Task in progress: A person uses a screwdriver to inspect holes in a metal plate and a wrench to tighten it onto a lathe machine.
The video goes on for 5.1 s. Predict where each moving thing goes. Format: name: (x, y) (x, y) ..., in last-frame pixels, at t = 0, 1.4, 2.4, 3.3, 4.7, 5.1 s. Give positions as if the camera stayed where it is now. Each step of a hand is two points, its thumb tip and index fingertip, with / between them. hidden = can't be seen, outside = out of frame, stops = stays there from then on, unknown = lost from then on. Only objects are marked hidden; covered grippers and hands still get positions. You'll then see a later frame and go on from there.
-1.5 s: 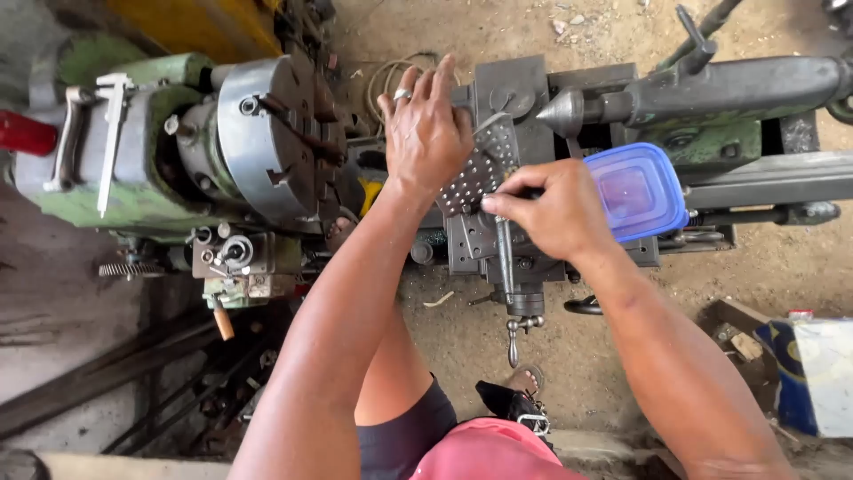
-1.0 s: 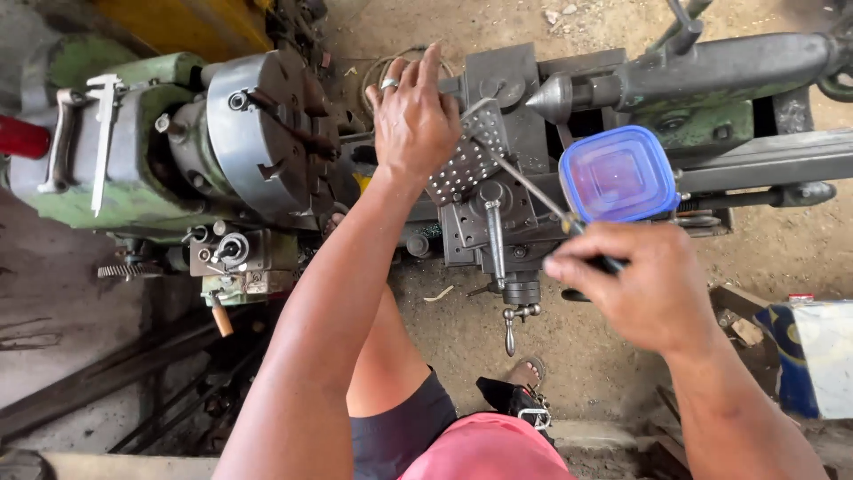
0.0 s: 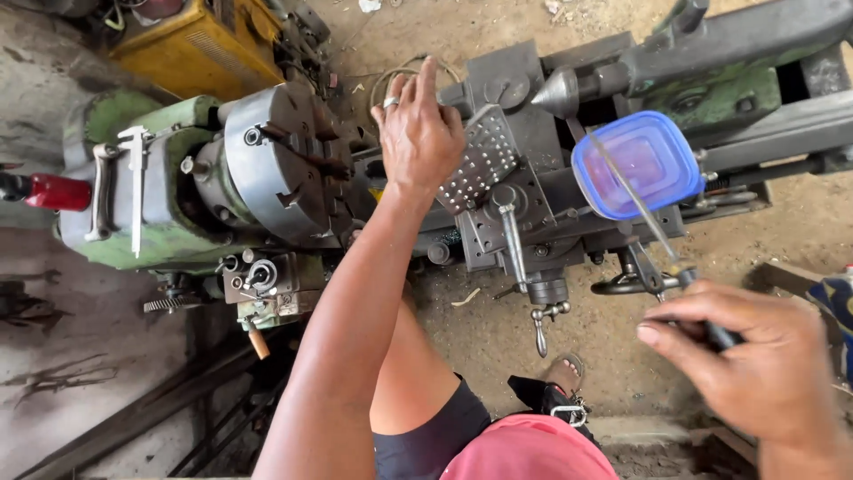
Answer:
round metal file with black handle: (649, 221) (490, 162) (505, 165) (494, 152) (666, 248) (555, 226)
right hand: (639, 339)/(644, 319) (483, 240)/(490, 239) (532, 263)/(530, 262) (504, 217)/(510, 204) (660, 363)/(668, 351) (540, 328)/(547, 329)

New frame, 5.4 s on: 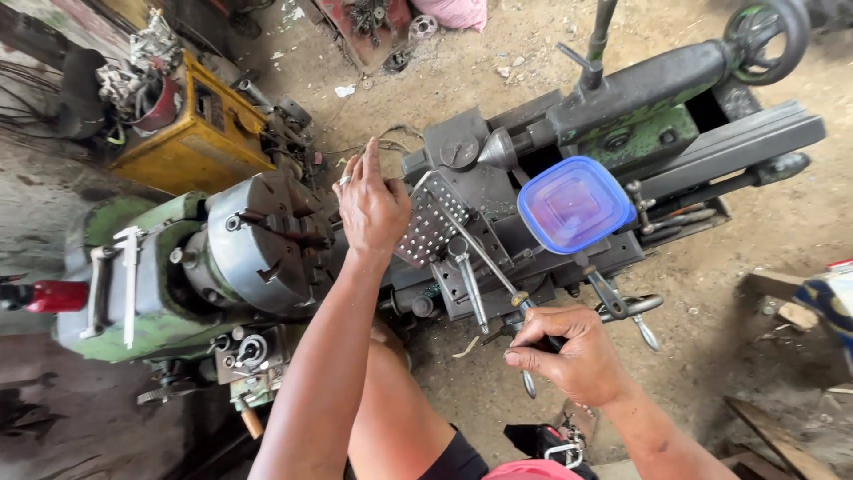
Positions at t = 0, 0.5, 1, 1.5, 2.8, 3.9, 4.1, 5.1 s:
round metal file with black handle: (496, 271) (487, 274) (421, 186) (440, 207) (452, 200) (483, 223) (477, 219) (495, 282)
right hand: (503, 357)/(515, 360) (490, 364)/(504, 368) (428, 243)/(432, 235) (447, 263)/(460, 259) (455, 237)/(465, 239) (498, 287)/(520, 290) (479, 267)/(498, 270) (485, 374)/(497, 367)

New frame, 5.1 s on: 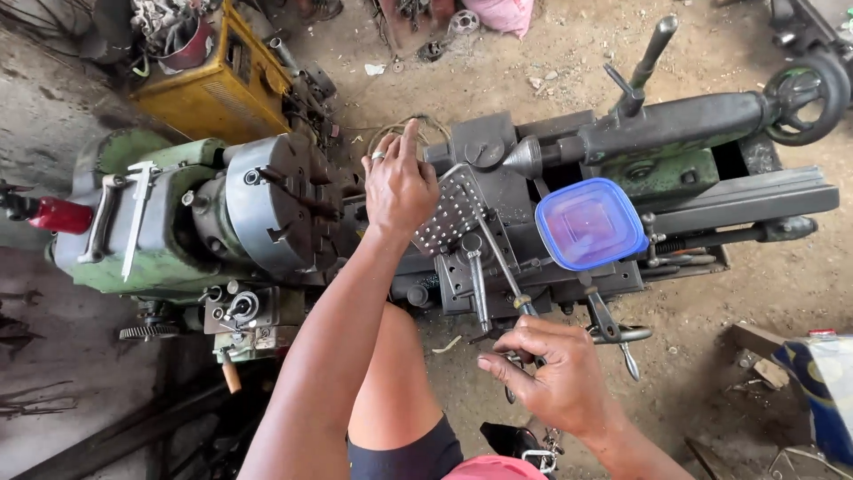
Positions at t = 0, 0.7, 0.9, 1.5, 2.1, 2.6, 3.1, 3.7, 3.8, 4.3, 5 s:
round metal file with black handle: (508, 273) (494, 225) (450, 166) (482, 209) (483, 212) (499, 231) (503, 231) (546, 258) (519, 262) (498, 251) (446, 174)
right hand: (481, 359)/(495, 354) (475, 293)/(492, 299) (434, 228)/(450, 239) (456, 270)/(475, 272) (474, 285)/(488, 285) (489, 314)/(507, 309) (504, 292)/(512, 286) (592, 347)/(582, 328) (557, 347)/(549, 337) (490, 339)/(503, 340) (434, 219)/(449, 222)

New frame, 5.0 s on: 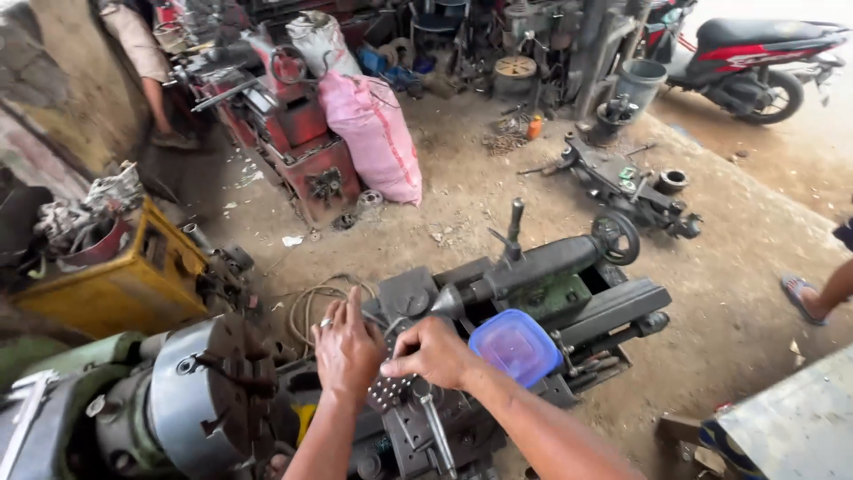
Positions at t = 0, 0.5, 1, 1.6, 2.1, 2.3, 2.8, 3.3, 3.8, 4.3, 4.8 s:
round metal file with black handle: (388, 329) (390, 336) (413, 349) (452, 369) (437, 351) (453, 366) (446, 367) (450, 366) (410, 347) (395, 330) (399, 337)
right hand: (383, 373)/(398, 372) (395, 399)/(404, 391) (423, 418)/(441, 411) (468, 446)/(483, 446) (455, 392)/(472, 393) (467, 437)/(484, 431) (456, 434)/(479, 431) (465, 423)/(482, 428) (400, 400)/(415, 397) (387, 386)/(407, 380) (389, 387)/(408, 383)

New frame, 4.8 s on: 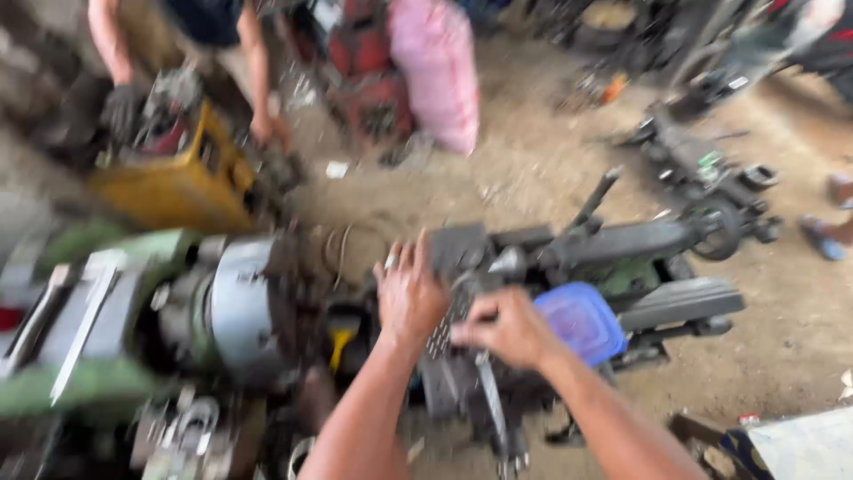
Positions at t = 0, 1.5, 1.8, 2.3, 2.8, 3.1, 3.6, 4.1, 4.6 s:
round metal file with black handle: (467, 288) (528, 334) (563, 374) (531, 378) (552, 357) (555, 339) (546, 355) (529, 351) (537, 338)
left hand: (440, 278)/(425, 232) (423, 272)/(418, 231) (424, 268)/(417, 232) (426, 270)/(416, 231) (429, 269)/(418, 232) stops
right hand: (450, 336)/(467, 335) (542, 419)/(553, 415) outside/(576, 478) outside (571, 463)/(571, 431) (562, 437)/(573, 427) (541, 463)/(559, 459) (526, 453)/(540, 447) (567, 434)/(576, 431)

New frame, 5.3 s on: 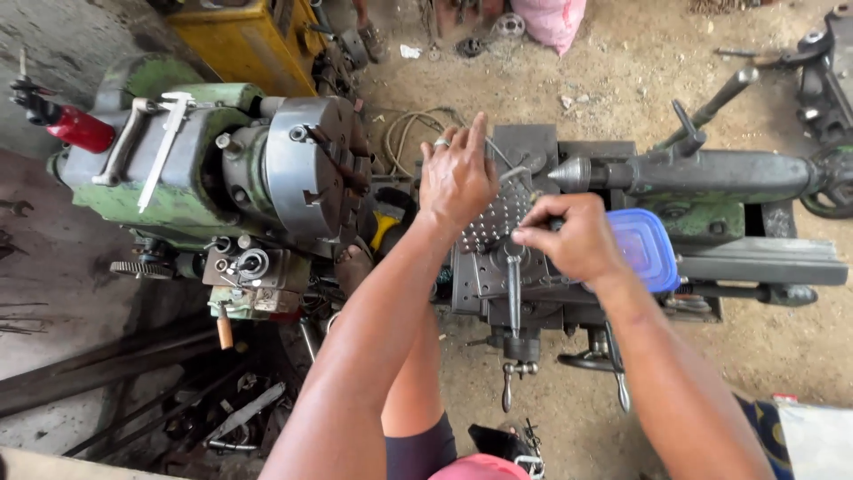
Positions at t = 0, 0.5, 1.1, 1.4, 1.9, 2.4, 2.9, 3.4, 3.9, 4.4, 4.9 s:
round metal file with black handle: (522, 181) (564, 213) (592, 257) (519, 191) (567, 245) (594, 288) (561, 289) (547, 288) (583, 262) (556, 209) (562, 226)
right hand: (511, 239)/(517, 233) (573, 263)/(581, 262) (609, 328)/(612, 333) (513, 252)/(523, 244) (569, 324)/(584, 333) (605, 367)/(613, 387) (525, 373)/(537, 378) (504, 372)/(536, 379) (566, 339)/(576, 335) (516, 266)/(531, 269) (539, 285)/(554, 286)

